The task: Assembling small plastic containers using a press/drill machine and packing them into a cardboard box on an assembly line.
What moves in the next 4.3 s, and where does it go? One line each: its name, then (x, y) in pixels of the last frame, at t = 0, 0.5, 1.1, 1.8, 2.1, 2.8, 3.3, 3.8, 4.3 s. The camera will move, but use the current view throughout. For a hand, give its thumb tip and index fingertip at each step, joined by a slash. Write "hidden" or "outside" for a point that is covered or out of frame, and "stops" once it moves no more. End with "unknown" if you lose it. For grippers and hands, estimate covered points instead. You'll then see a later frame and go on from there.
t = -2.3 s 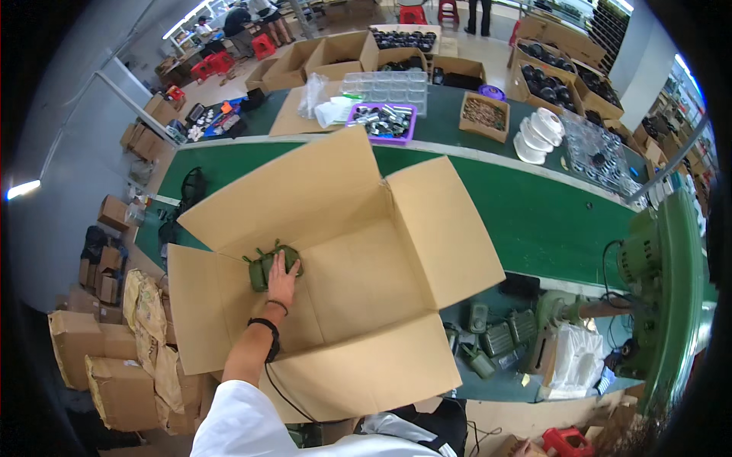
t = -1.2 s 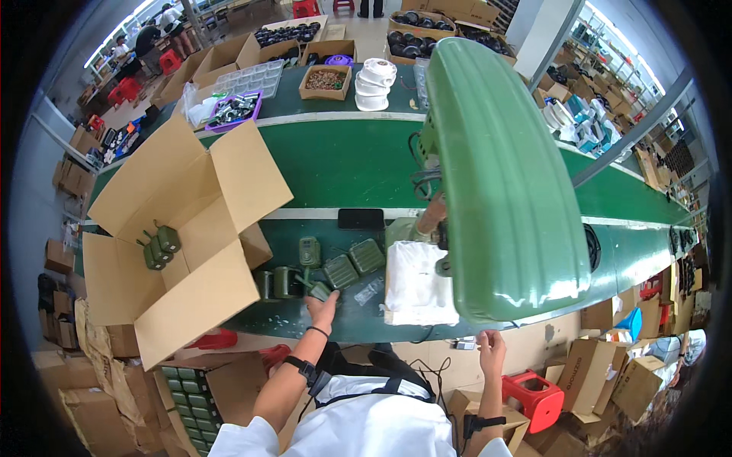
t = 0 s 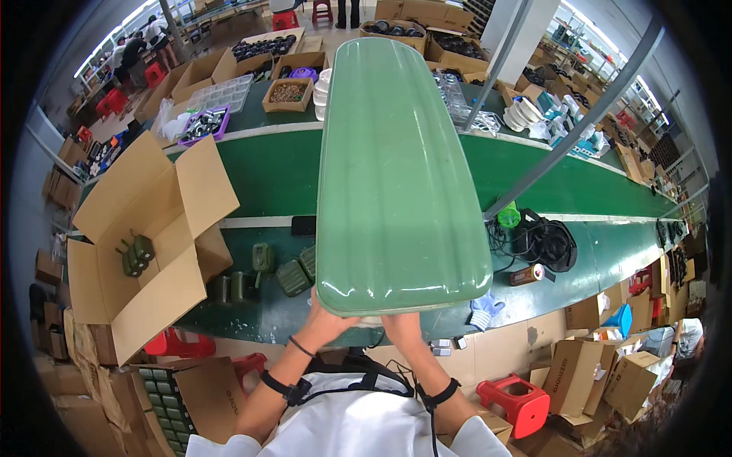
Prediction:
green plastic case with loop strap: hidden hidden (375, 278) (377, 279) (379, 284) (371, 281) (379, 288) (351, 326) (362, 388)
left hand: (359, 309)/(357, 291) (355, 312)/(349, 272) (390, 288)/(347, 254) (395, 288)/(343, 256) (396, 299)/(349, 263) (391, 296)/(347, 267) (384, 300)/(359, 270) (331, 314)/(353, 312) (368, 421)/(358, 374)
right hand: (382, 305)/(385, 292) (392, 304)/(394, 290) (474, 195)/(479, 170) (531, 257)/(516, 250) (476, 297)/(467, 284) (497, 168)/(479, 177) (457, 236)/(454, 241) (430, 317)/(442, 311) (470, 399)/(475, 385)

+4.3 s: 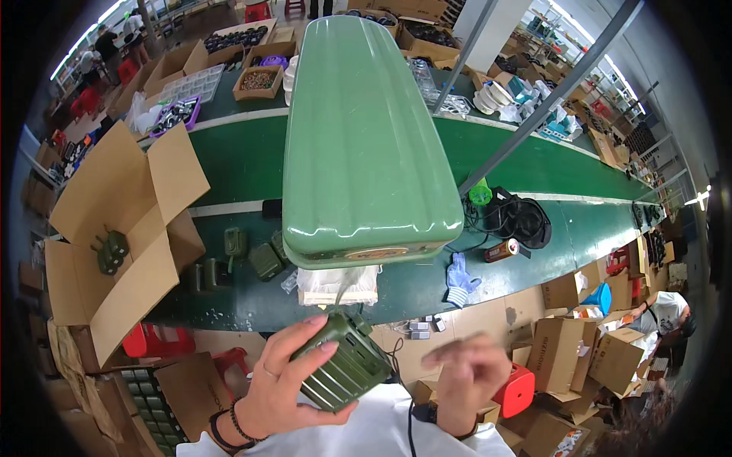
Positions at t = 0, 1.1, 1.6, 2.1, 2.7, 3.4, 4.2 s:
green plastic case with loop strap: (340, 362) (311, 347) (283, 350) (279, 356) (336, 375) (376, 364) (248, 355)
wooden toothpick: hidden (348, 344) (318, 346) (317, 352) hidden hidden hidden
left hand: (350, 400)/(333, 343) (328, 377)/(319, 335) (307, 377)/(291, 334) (307, 382)/(286, 341) (323, 385)/(319, 344) (350, 380)/(356, 339) (263, 376)/(239, 329)
right hand: (455, 366)/(459, 351) (364, 358)/(369, 358) (334, 358)/(338, 351) (328, 357)/(329, 352) (343, 375)/(345, 361) (362, 370)/(371, 364) (410, 284)/(414, 283)

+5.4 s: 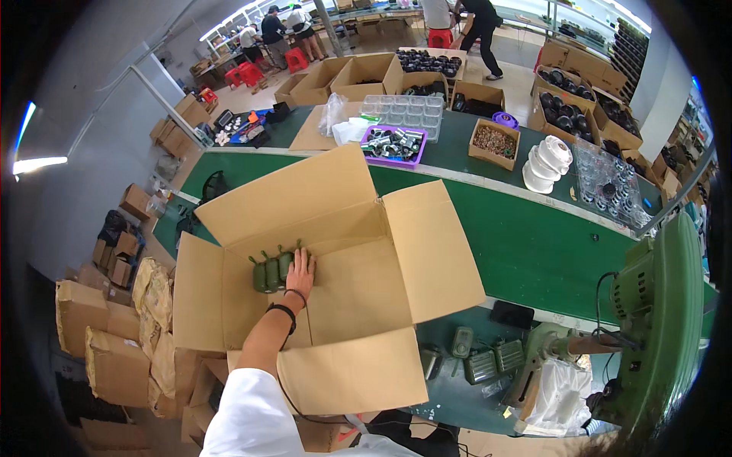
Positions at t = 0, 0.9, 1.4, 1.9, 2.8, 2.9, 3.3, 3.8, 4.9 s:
green plastic case with loop strap: (427, 367) (427, 367) (427, 367) (454, 387) hidden hidden hidden hidden (553, 397)
left hand: (306, 272)/(311, 253) (364, 365)/(375, 327) (431, 371)/(420, 350) (442, 396)/(442, 363) (552, 421)/(553, 399) (551, 421)/(553, 399) (542, 420)/(548, 391) (535, 420)/(542, 383) (548, 402)/(522, 372)
right hand: (508, 454)/(511, 453) (523, 451)/(519, 452) (555, 451)/(550, 451) (566, 452)/(563, 452) (598, 418)/(593, 415) (603, 413)/(597, 410) (643, 351)/(632, 345) (594, 381)/(595, 368) (552, 411)/(566, 394)

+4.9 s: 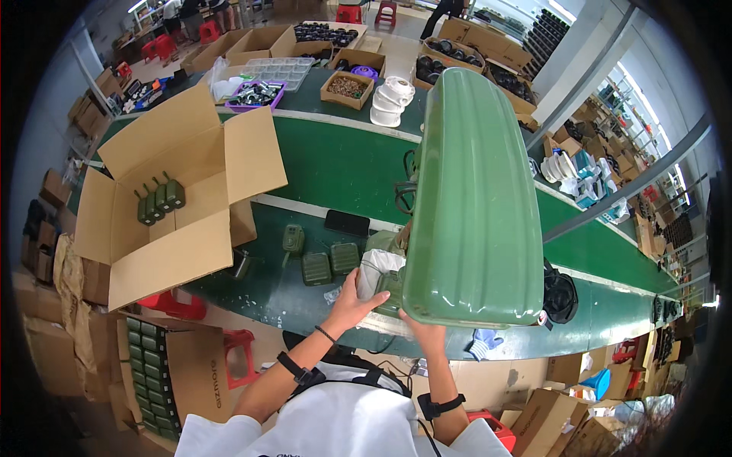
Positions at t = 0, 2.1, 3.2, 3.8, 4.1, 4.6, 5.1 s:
green plastic case with loop strap: (391, 291) hidden hidden hidden (393, 308) (398, 294) (402, 293)
left hand: (387, 296)/(358, 269) (379, 311)/(377, 276) (363, 268)/(373, 264) (383, 298)/(375, 261) (379, 301)/(358, 262) (410, 313)/(380, 271) (415, 312)/(387, 268)
right hand: (404, 315)/(419, 298) (402, 313)/(409, 291) (413, 309)/(415, 292) (411, 308)/(421, 290) (434, 289)/(440, 278) (526, 244)/(520, 233) (547, 239)/(533, 228)

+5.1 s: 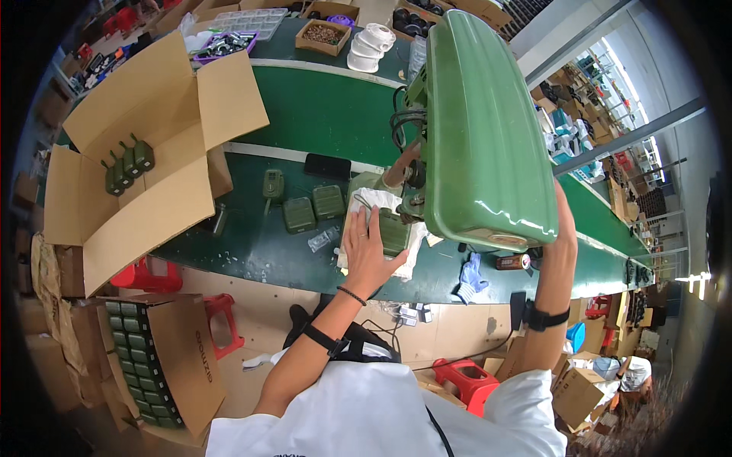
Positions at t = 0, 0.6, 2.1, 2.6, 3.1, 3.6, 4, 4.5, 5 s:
green plastic case with loop strap: (391, 233) (394, 235) (387, 254) (385, 249) (383, 243) (380, 237) (373, 237) (376, 241) (376, 247)
left hand: (404, 253)/(374, 208) (407, 252)/(372, 209) (403, 257)/(384, 228) (389, 265)/(382, 253) (397, 258)/(370, 229) (391, 259)/(366, 226) (389, 252)/(355, 223) (387, 254)/(362, 225) (389, 262)/(360, 232)
right hand: (539, 174)/(523, 165) (534, 209)/(520, 207) (453, 163)/(450, 170) (451, 243)/(449, 247) (426, 286)/(434, 279) (425, 287)/(429, 283) stops

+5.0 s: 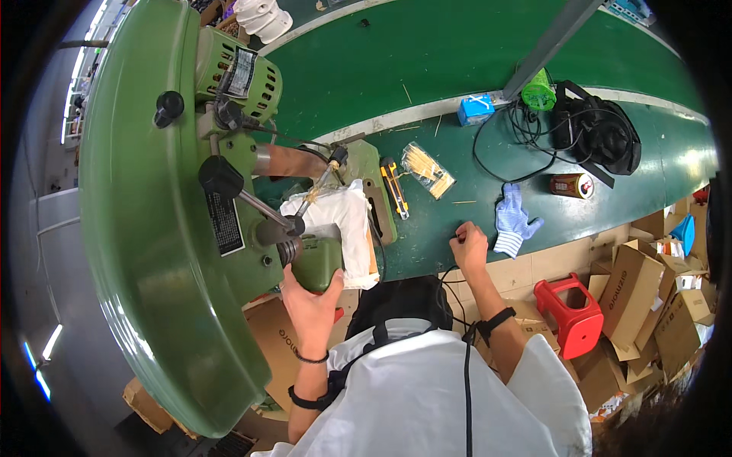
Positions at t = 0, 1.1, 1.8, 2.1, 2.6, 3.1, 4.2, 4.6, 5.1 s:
green plastic case with loop strap: (317, 263) (247, 378) (196, 406) (195, 400) (201, 384) (178, 326) (174, 222) (185, 225) (130, 258)
wooden toothpick: hidden (427, 316) (228, 414) (229, 401) hidden hidden hidden hidden hidden
left hand: (336, 275)/(294, 255) (282, 383)/(234, 346) (252, 406)/(194, 393) (246, 400)/(203, 388) (246, 380)/(210, 373) (175, 332)/(169, 317) (184, 220)/(173, 224) (193, 220)/(177, 229) (157, 303)/(163, 296)
right hand: (457, 239)/(461, 233) (431, 316)/(439, 305) (238, 419)/(234, 422) (242, 408)/(228, 413) (241, 382)/(229, 385) (309, 265)/(313, 261) (186, 285)/(181, 267) (204, 283)/(199, 268) (193, 258)/(191, 249)

